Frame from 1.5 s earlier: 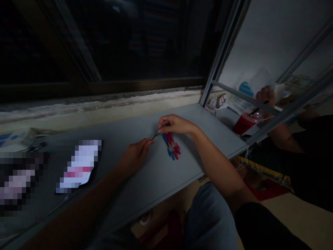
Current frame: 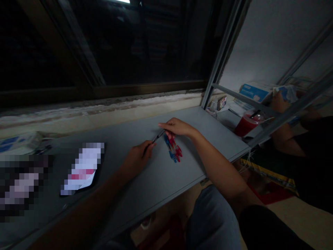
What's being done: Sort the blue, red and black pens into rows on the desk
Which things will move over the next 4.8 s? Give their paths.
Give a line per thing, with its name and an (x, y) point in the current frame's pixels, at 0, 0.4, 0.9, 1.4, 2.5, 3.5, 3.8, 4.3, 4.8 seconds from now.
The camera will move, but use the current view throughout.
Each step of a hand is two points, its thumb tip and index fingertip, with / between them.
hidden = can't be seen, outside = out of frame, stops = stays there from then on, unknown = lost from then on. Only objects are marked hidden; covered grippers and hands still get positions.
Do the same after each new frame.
black pen: (155, 140) (154, 139) (153, 142) (153, 141) (166, 148) (161, 147) (160, 152) (160, 155) (152, 148)
red pen: (175, 146) (175, 146) (175, 146) (175, 146) (176, 147) (171, 148) (169, 147) (168, 146) (165, 147)
red pen: (173, 148) (173, 148) (173, 148) (173, 148) (173, 148) (170, 149) (168, 149) (167, 149) (162, 151)
blue pen: (170, 149) (170, 149) (170, 149) (170, 149) (170, 149) (170, 149) (164, 151) (164, 151) (157, 147)
left hand: (153, 145)/(154, 148) (153, 144)/(153, 150) (154, 145)/(154, 149) (153, 145)/(154, 142) (168, 165)/(164, 166) (168, 166)/(164, 166) (168, 166)/(163, 166) (169, 166)/(168, 161) (166, 169)/(165, 160)
right hand: (156, 127)/(166, 133) (157, 130)/(163, 131) (157, 128)/(168, 135) (156, 127)/(168, 134) (170, 142)/(176, 143) (164, 143)/(172, 146) (163, 143)/(172, 147) (164, 137)/(169, 143) (162, 139)/(166, 147)

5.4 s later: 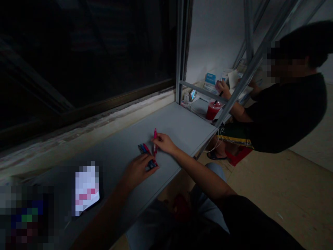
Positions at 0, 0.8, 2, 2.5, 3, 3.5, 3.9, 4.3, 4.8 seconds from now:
red pen: (155, 142) (159, 142) (152, 145) (152, 146) (154, 144) (141, 134) (144, 136) stops
left hand: (158, 166)/(155, 163) (151, 160)/(148, 161) (143, 151)/(146, 155) (144, 151)/(145, 158) (148, 154)/(150, 160) (136, 149)/(140, 159) (139, 149)/(143, 157) stops
right hand: (152, 141)/(156, 143) (158, 134)/(160, 139) (155, 137)/(159, 142) (156, 143)/(158, 139) (157, 142)/(158, 137) (143, 129)/(142, 123) (146, 127)/(145, 122) (147, 122)/(148, 120) (147, 122)/(146, 120)

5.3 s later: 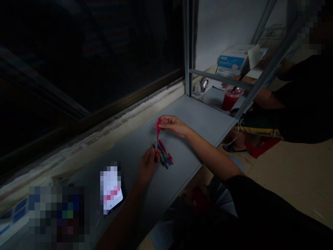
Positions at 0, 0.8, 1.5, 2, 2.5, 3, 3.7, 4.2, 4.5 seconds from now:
red pen: (158, 135) (157, 139) (162, 141) (159, 142) (160, 143) (163, 146) stops
left hand: (153, 148)/(159, 155) (155, 148)/(158, 154) (156, 148)/(159, 153) (157, 148)/(160, 153) (159, 152)/(159, 152) (174, 163)/(171, 154) (171, 161)/(174, 154) (168, 158)/(171, 151) (169, 158)/(170, 153)
right hand: (157, 127)/(158, 124) (156, 131)/(158, 131) (157, 128)/(167, 132) (157, 135)/(163, 135) (154, 133)/(165, 135) (154, 139)/(165, 141) (154, 139)/(164, 141) (157, 135)/(165, 139) (157, 135)/(166, 138)

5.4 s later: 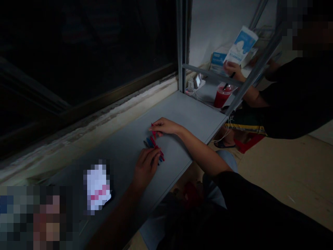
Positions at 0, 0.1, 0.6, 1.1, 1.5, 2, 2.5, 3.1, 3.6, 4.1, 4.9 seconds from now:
red pen: (155, 138) (154, 137) (153, 141) (153, 140) (146, 145) (149, 144) (149, 144) (149, 148) (152, 143) (158, 140) (170, 138)
right hand: (146, 131)/(156, 134) (146, 132)/(156, 135) (144, 133)/(154, 136) (146, 134)/(156, 136) (146, 135)/(156, 137) (147, 133)/(156, 137) (147, 133)/(156, 137) (147, 134)/(156, 138) (146, 133)/(155, 137) (147, 133)/(156, 137) (159, 134)/(166, 132)

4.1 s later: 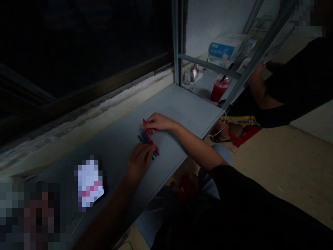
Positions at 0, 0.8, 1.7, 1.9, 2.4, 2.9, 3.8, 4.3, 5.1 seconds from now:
red pen: (148, 133) (163, 131) (160, 121) stops
red pen: (152, 144) (152, 144) (153, 142) (155, 140) (147, 132) (146, 130) (150, 133) stops
left hand: (153, 150)/(156, 147) (151, 146)/(152, 143) (149, 144)/(148, 146) (150, 144)/(149, 145) (154, 145)/(149, 143) (145, 142)/(142, 138) (144, 141)/(147, 142) (140, 141)/(145, 145) (140, 140)/(144, 144)
right hand: (141, 127)/(151, 131) (154, 128)/(161, 127) (148, 138)/(147, 137) (149, 139)/(148, 136) (139, 127)/(141, 127) (137, 121)/(147, 127) (149, 125)/(157, 128) (151, 132)/(152, 125) (151, 128)/(157, 127)

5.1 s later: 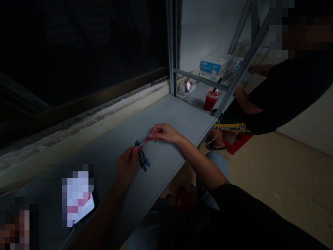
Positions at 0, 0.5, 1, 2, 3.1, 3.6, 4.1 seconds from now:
red pen: (147, 140) (148, 136) (146, 140) (148, 141) (154, 146) (152, 147) (151, 144)
left hand: (137, 148)/(140, 152) (138, 148)/(140, 153) (140, 150)/(142, 151) (139, 150)/(142, 151) (158, 163)/(161, 158) stops
right hand: (148, 136)/(153, 135) (155, 123)/(156, 120) (148, 133)/(154, 134) (148, 133)/(157, 137) (148, 130)/(156, 136) (144, 143)/(156, 142) (145, 140)/(155, 142)

